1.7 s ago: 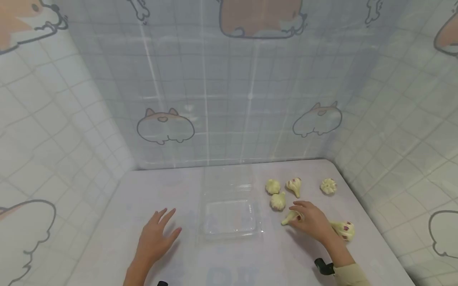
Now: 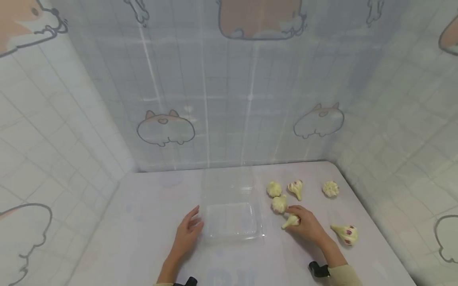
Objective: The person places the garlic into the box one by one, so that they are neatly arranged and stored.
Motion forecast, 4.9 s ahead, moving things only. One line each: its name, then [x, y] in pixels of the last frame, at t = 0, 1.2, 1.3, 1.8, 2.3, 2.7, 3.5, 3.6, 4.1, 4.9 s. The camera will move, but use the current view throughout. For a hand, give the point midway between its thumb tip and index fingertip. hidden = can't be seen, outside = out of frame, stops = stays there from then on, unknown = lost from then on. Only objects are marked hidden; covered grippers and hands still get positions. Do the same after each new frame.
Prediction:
garlic bulb: [293, 220] [274, 216] [270, 217] [249, 219] [232, 224] [223, 224] [214, 228] stops
right hand: [280, 221] [263, 212] [259, 214] [239, 218] [222, 223] [211, 221] [202, 224] stops

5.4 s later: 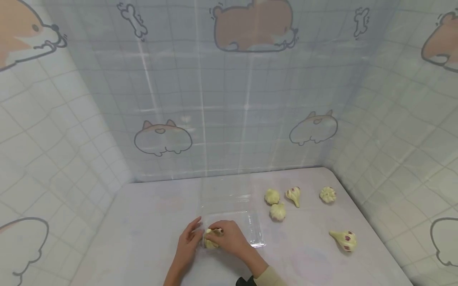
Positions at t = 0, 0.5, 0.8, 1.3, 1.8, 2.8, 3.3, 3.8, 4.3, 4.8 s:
garlic bulb: [278, 212] [278, 212] [278, 212] [278, 212] [278, 212] [277, 212] [275, 212] [273, 207] [266, 203] [257, 203]
right hand: [200, 235] [208, 232] [223, 224] [255, 207] [277, 201] [276, 207] [275, 206] [273, 201] [265, 198] [253, 198]

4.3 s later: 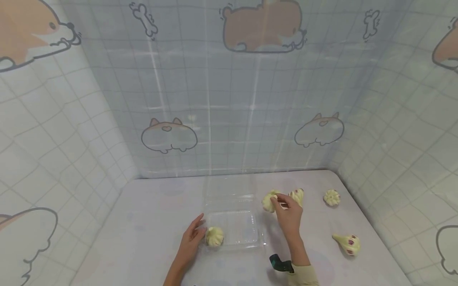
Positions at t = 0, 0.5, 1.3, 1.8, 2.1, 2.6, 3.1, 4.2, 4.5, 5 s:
garlic bulb: [269, 203] [259, 203] [240, 203] [225, 207] [220, 208] [217, 213] [215, 216] stops
right hand: [268, 198] [256, 197] [234, 197] [218, 201] [212, 203] [209, 207] [207, 210] stops

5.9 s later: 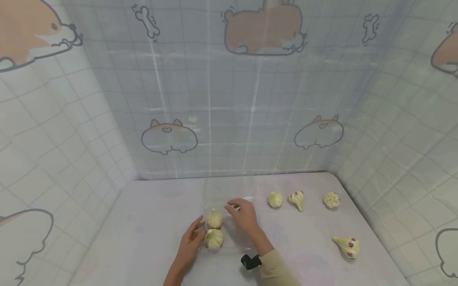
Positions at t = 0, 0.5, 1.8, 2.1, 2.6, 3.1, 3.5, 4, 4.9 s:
garlic bulb: [275, 200] [275, 200] [273, 201] [273, 201] [272, 201] [270, 202] [268, 204] [261, 206] [245, 219]
right hand: [220, 206] [244, 195] [266, 193] [267, 194] [266, 195] [264, 196] [261, 197] [254, 201] [237, 213]

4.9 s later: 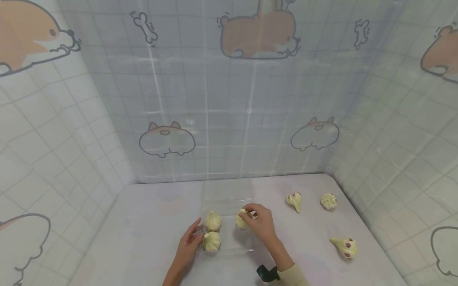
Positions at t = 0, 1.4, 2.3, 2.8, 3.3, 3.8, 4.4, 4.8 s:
garlic bulb: [243, 220] [229, 236] [229, 239] [228, 240] [229, 240] [229, 240] [234, 237] [234, 237]
right hand: [235, 215] [221, 230] [220, 233] [219, 235] [220, 234] [221, 232] [248, 212] [270, 206]

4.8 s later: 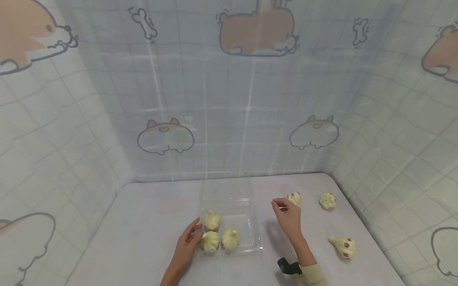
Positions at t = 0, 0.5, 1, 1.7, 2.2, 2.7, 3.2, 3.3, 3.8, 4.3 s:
garlic bulb with purple spots: [294, 198] [294, 198] [294, 198] [291, 193] [290, 193] [287, 192] [277, 195] [277, 195] [276, 194] [271, 193]
right hand: [267, 204] [285, 201] [291, 197] [291, 202] [290, 203] [289, 200] [282, 196] [279, 195] [273, 190] [268, 188]

